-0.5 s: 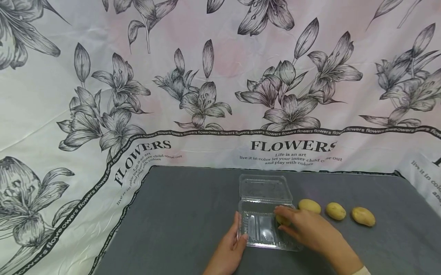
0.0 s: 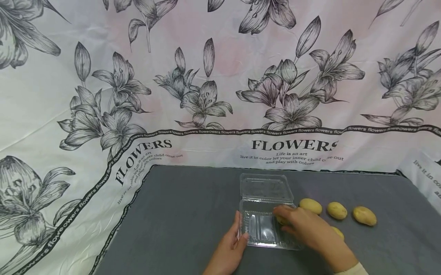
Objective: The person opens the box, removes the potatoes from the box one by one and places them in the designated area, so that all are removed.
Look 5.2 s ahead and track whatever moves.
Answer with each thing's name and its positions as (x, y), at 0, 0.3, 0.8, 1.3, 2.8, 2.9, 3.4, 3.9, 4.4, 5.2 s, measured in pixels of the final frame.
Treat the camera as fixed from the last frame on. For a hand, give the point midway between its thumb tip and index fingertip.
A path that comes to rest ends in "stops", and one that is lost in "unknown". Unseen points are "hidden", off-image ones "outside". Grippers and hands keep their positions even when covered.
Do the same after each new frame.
small yellow potato: (284, 218) (283, 217) (281, 220) (280, 221) (284, 218) (285, 217) (295, 213) (307, 213) (318, 212) (334, 215)
right hand: (279, 221) (282, 221) (278, 221) (275, 224) (279, 219) (280, 218) (291, 214) (302, 214) (313, 214) (327, 215)

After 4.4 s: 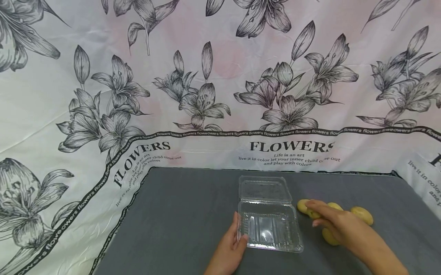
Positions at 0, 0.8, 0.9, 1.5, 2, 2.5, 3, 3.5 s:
small yellow potato: (316, 212) (330, 215) (333, 216) (346, 221) (350, 225) (354, 229) (354, 233) (354, 235)
right hand: (310, 214) (324, 214) (326, 215) (340, 223) (344, 228) (347, 233) (347, 237) (345, 239)

